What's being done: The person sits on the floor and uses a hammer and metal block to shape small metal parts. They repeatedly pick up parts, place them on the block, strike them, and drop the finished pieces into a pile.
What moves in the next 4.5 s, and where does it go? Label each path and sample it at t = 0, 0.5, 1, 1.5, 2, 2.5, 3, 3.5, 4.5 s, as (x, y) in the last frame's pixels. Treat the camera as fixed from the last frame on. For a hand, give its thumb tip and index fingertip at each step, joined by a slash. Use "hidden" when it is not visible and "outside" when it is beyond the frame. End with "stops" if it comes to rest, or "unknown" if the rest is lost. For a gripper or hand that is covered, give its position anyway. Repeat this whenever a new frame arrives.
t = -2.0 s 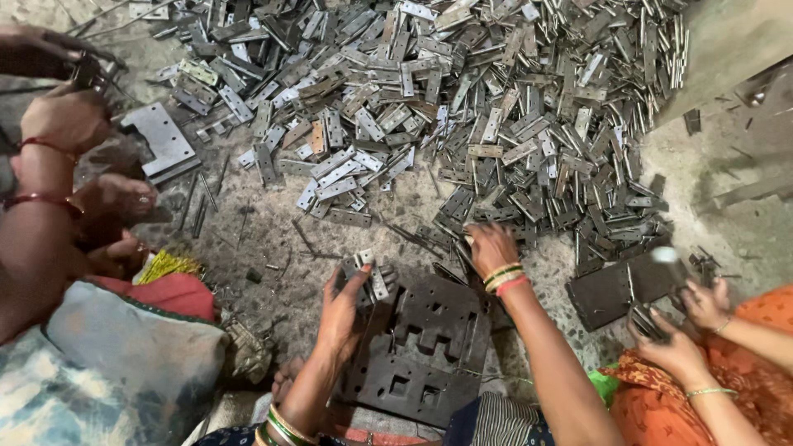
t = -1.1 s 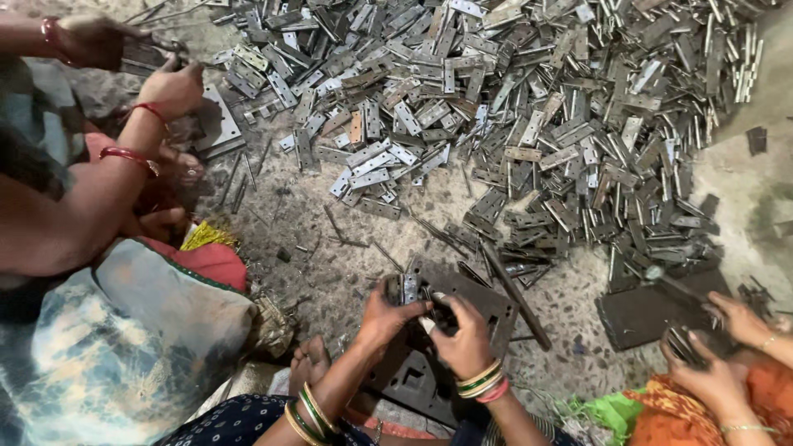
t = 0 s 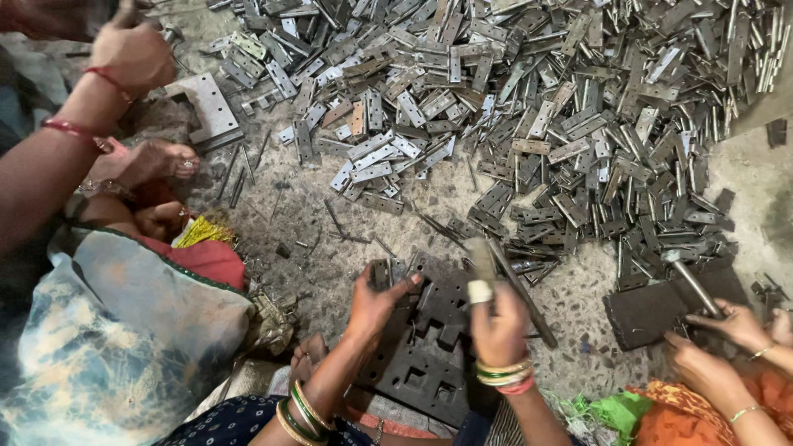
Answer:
steel rod used as hammer: (523, 292) (523, 292) (523, 292) (523, 292) (523, 292) (523, 292) (521, 273) (532, 301) (471, 322)
stack of metal hinges: (387, 274) (389, 274) (391, 273) (389, 271) (392, 272) (400, 280) (428, 312) hidden hidden
metal hinge leaves: (481, 260) (507, 261) (433, 283) (420, 279) (422, 281) (447, 286) hidden hidden hidden
left hand: (418, 280)/(372, 264) (414, 277)/(390, 265) (424, 288)/(388, 263) (419, 286)/(378, 258) (420, 292)/(383, 258) (411, 297)/(398, 274) (433, 330)/(424, 314) (459, 365)/(445, 293) (452, 360)/(445, 293)
right hand: (477, 290)/(479, 283) (483, 282)/(491, 276) (434, 308)/(447, 299) (430, 305)/(434, 287) (434, 306)/(432, 301) (457, 300)/(462, 285) (525, 296)/(533, 275) (541, 330)/(543, 335) (470, 356)/(481, 352)

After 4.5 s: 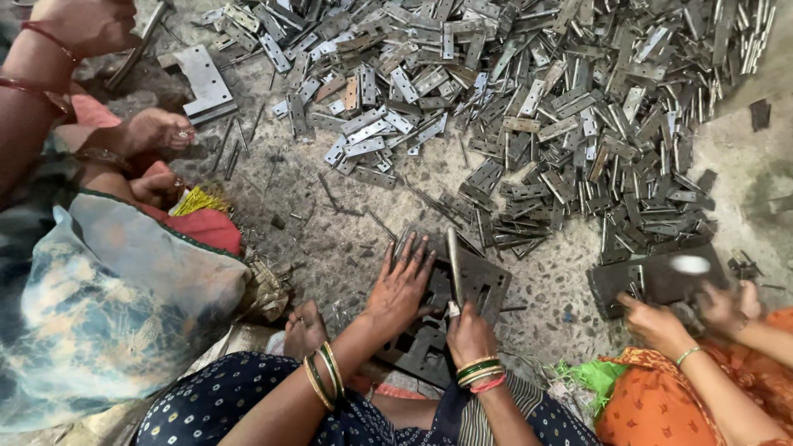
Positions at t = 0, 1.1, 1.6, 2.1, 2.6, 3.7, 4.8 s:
steel rod used as hammer: (456, 275) (453, 278) (473, 271) (507, 260) (495, 256) (462, 272) (470, 266)
stack of metal hinges: hidden hidden hidden (441, 242) (441, 239) (397, 233) (403, 234)
left hand: (438, 312)/(432, 250) (433, 314)/(428, 253) (436, 314)/(432, 255) (446, 294)/(441, 245) (435, 252)/(423, 217) (403, 242)/(384, 244) (412, 249)/(391, 239)
right hand: (456, 312)/(466, 310) (454, 311)/(464, 312) (462, 308)/(474, 310) (481, 295)/(487, 301) (473, 297)/(480, 299) (463, 312)/(470, 303) (466, 303)/(476, 295)

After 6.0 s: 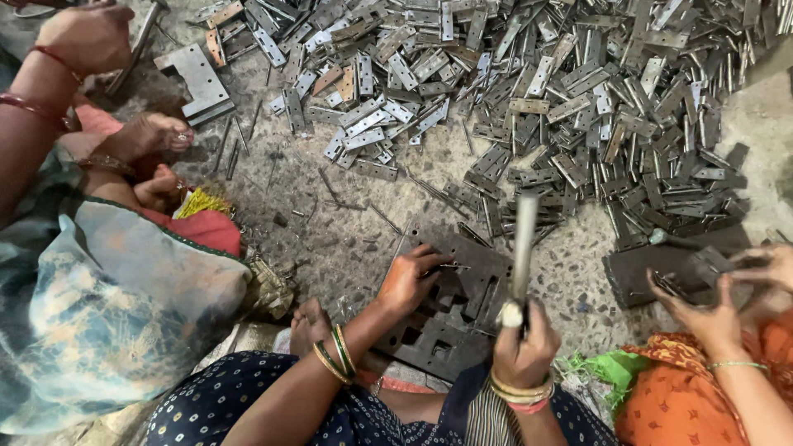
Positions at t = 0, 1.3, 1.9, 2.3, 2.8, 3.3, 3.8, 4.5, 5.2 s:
steel rod used as hammer: (523, 254) (488, 246) (489, 244) (494, 242) (490, 249) (466, 249) (448, 249) (462, 255) (447, 270)
stack of metal hinges: (440, 265) (421, 278) (426, 284) (434, 249) (436, 258) (430, 259) (427, 258) (423, 269) (427, 293)
left hand: (438, 276)/(450, 255) (417, 284)/(407, 267) (419, 290)/(417, 270) (444, 253)/(449, 238) (435, 267)/(436, 243) (430, 268)/(432, 250) (430, 267)/(431, 251) (429, 287)/(420, 273) (430, 302)/(425, 277)
right hand: (509, 306)/(510, 303) (488, 284)/(488, 292) (487, 283)/(484, 287) (492, 282)/(489, 286) (486, 291)/(495, 277) (468, 291)/(476, 275) (456, 294)/(465, 283) (471, 291)/(481, 279) (475, 256)/(489, 240)

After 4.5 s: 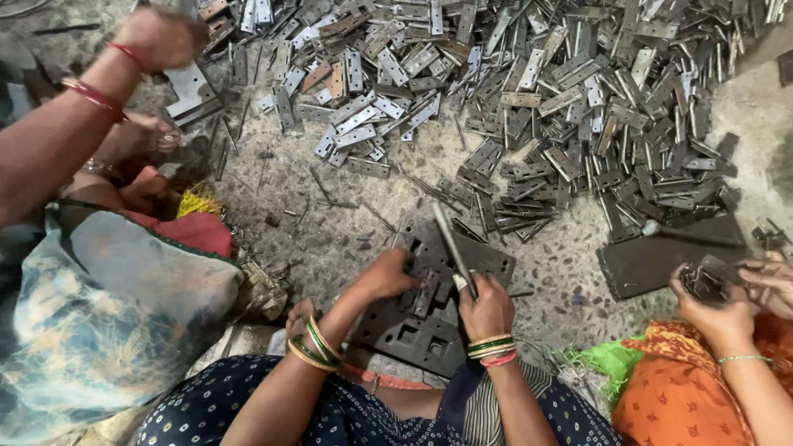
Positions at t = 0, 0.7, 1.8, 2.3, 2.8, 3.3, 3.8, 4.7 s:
steel rod used as hammer: (455, 251) (444, 267) stops
stack of metal hinges: (415, 266) (420, 290) (395, 235) (386, 218) (381, 218) (371, 213) (361, 210) (380, 221)
metal hinge leaves: hidden (463, 236) (453, 215) (423, 229) (418, 219) hidden hidden hidden
metal hinge leaves: hidden hidden hidden hidden hidden (453, 170) (449, 169) (431, 244)
left hand: (422, 285)/(413, 270) (423, 299)/(418, 275) (413, 239)/(406, 230) (406, 217)/(400, 210) (398, 214)/(401, 214) (372, 196)/(357, 198) (361, 201)/(352, 198) (409, 233)/(378, 212)
right hand: (464, 288)/(474, 275) (467, 252)/(482, 236) (467, 225)/(467, 210) (429, 238)/(429, 225) (438, 241)/(433, 232) (462, 185)/(464, 165) (451, 177)/(455, 157) (418, 254)/(424, 233)

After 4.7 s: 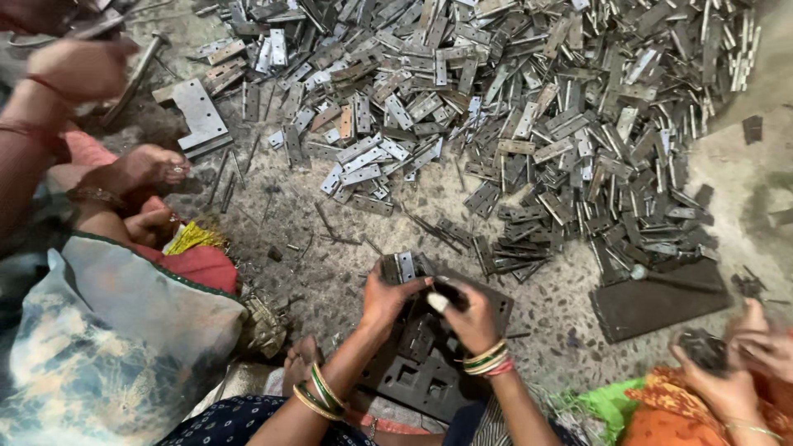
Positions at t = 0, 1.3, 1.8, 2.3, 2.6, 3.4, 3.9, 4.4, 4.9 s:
stack of metal hinges: (399, 268) (395, 262) (402, 264) (408, 266) (411, 266) (410, 266) (409, 268) (419, 271) (410, 269)
metal hinge leaves: (449, 292) (536, 267) (491, 257) (484, 269) (443, 285) (439, 281) (444, 285) (444, 270) hidden
left hand: (428, 282)/(395, 258) (423, 265)/(381, 253) (425, 268)/(413, 259) (431, 274)/(418, 268) (438, 275)/(421, 263) (431, 276)/(418, 259) (429, 279)/(416, 261) (416, 254)/(418, 259) (430, 273)/(399, 261)
right hand: (436, 302)/(441, 281) (503, 268)/(507, 268) (487, 279)/(498, 285) (483, 281)/(495, 290) (444, 298)/(458, 295) (451, 294)/(451, 283) (458, 286)/(447, 283) (459, 283)/(454, 277) (492, 263)/(502, 253)

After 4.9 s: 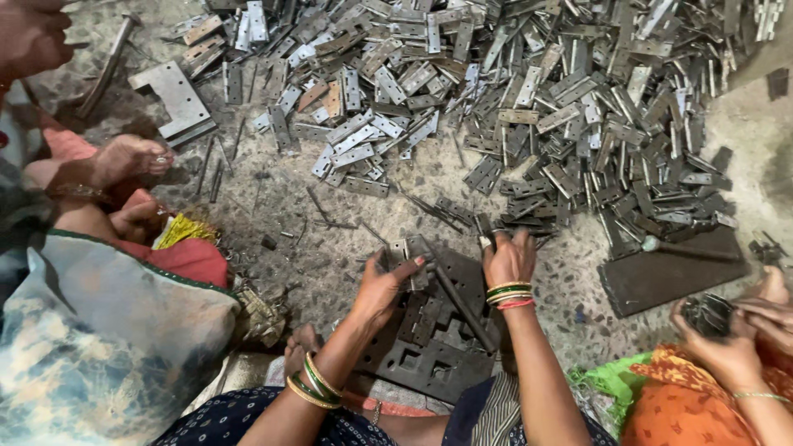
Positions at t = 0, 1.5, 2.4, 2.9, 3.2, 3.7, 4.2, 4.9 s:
stack of metal hinges: (399, 258) (395, 254) (394, 254) (393, 255) (391, 255) (397, 255) (385, 251) (367, 251)
metal hinge leaves: (486, 229) (435, 266) (435, 262) (430, 263) (428, 257) (422, 260) hidden hidden
left hand: (419, 262)/(388, 249) (421, 260)/(401, 242) (423, 268)/(376, 243) (420, 262)/(378, 241) (415, 262)/(379, 243) (416, 259)/(372, 245) (408, 246)/(372, 239) (372, 235)/(361, 233)
right hand: (489, 247)/(499, 235) (432, 277)/(437, 257) (443, 278)/(438, 264) (439, 273)/(438, 263) (442, 269)/(439, 261) (449, 268)/(444, 254) (477, 201)/(480, 190) (466, 166)/(488, 164)

